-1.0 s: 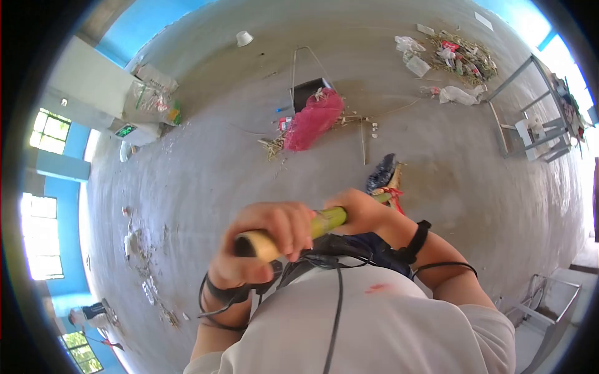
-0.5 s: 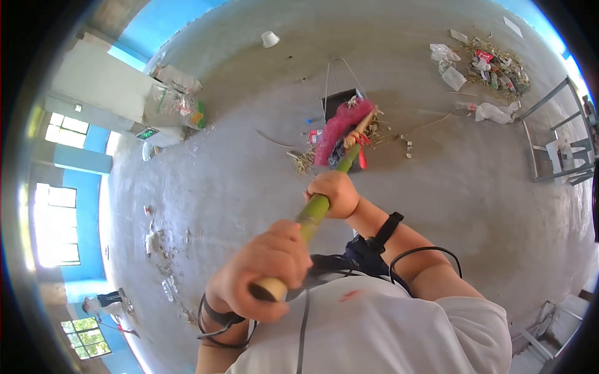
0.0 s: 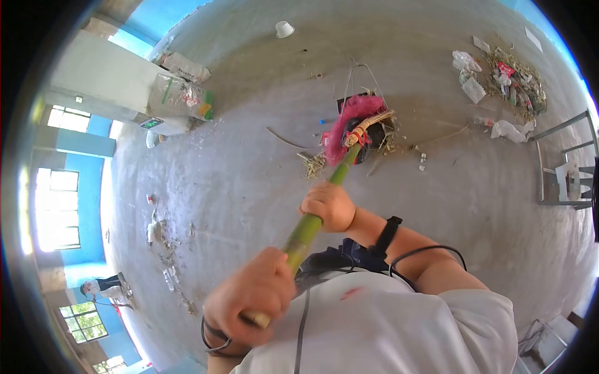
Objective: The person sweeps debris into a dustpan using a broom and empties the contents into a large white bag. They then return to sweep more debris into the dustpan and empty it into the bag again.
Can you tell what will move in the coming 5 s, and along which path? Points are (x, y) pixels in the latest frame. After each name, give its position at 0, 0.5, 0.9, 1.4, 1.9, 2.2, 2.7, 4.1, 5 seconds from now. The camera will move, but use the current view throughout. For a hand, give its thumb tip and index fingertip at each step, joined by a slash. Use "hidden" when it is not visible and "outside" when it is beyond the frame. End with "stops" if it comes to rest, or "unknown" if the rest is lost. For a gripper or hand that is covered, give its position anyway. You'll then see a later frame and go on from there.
straw broom with green bamboo handle: (337, 178) (268, 232) (188, 274) (198, 230) (235, 208) (244, 208) (290, 277) (260, 234) (483, 161)
pink plastic bag: (346, 122) (340, 131) (340, 131) (259, 161) (283, 147) (295, 146) (326, 160) (326, 134) (419, 102)
black plastic bag: (365, 136) (351, 151) (351, 151) (192, 203) (233, 178) (243, 179) (307, 226) (297, 203) (490, 123)
left hand: (275, 331)/(269, 321) (176, 335)/(171, 328) (132, 325)/(129, 319) (171, 304)/(166, 300) (198, 285)/(194, 280) (189, 295)/(185, 289) outside (197, 321)/(179, 317) (521, 331)/(530, 335)
right hand: (306, 217)/(307, 211) (253, 246)/(255, 247) (198, 276)/(191, 271) (213, 236)/(211, 235) (249, 225)/(244, 221) (254, 228)/(248, 221) (249, 330)/(232, 327) (263, 242)/(253, 237) (418, 224)/(410, 215)

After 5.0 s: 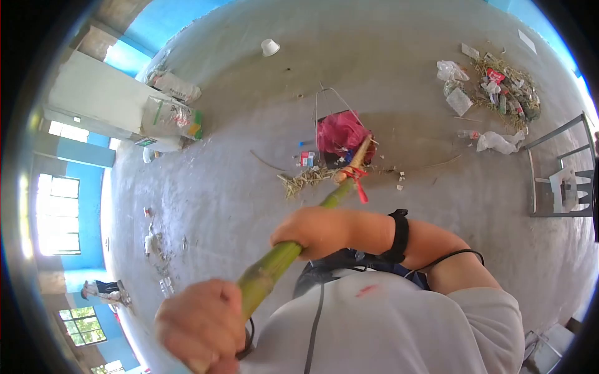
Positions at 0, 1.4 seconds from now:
straw broom with green bamboo handle: (329, 203) (376, 171)
pink plastic bag: (339, 132) (251, 113)
left hand: (248, 372)/(217, 368) (164, 154)/(164, 151)

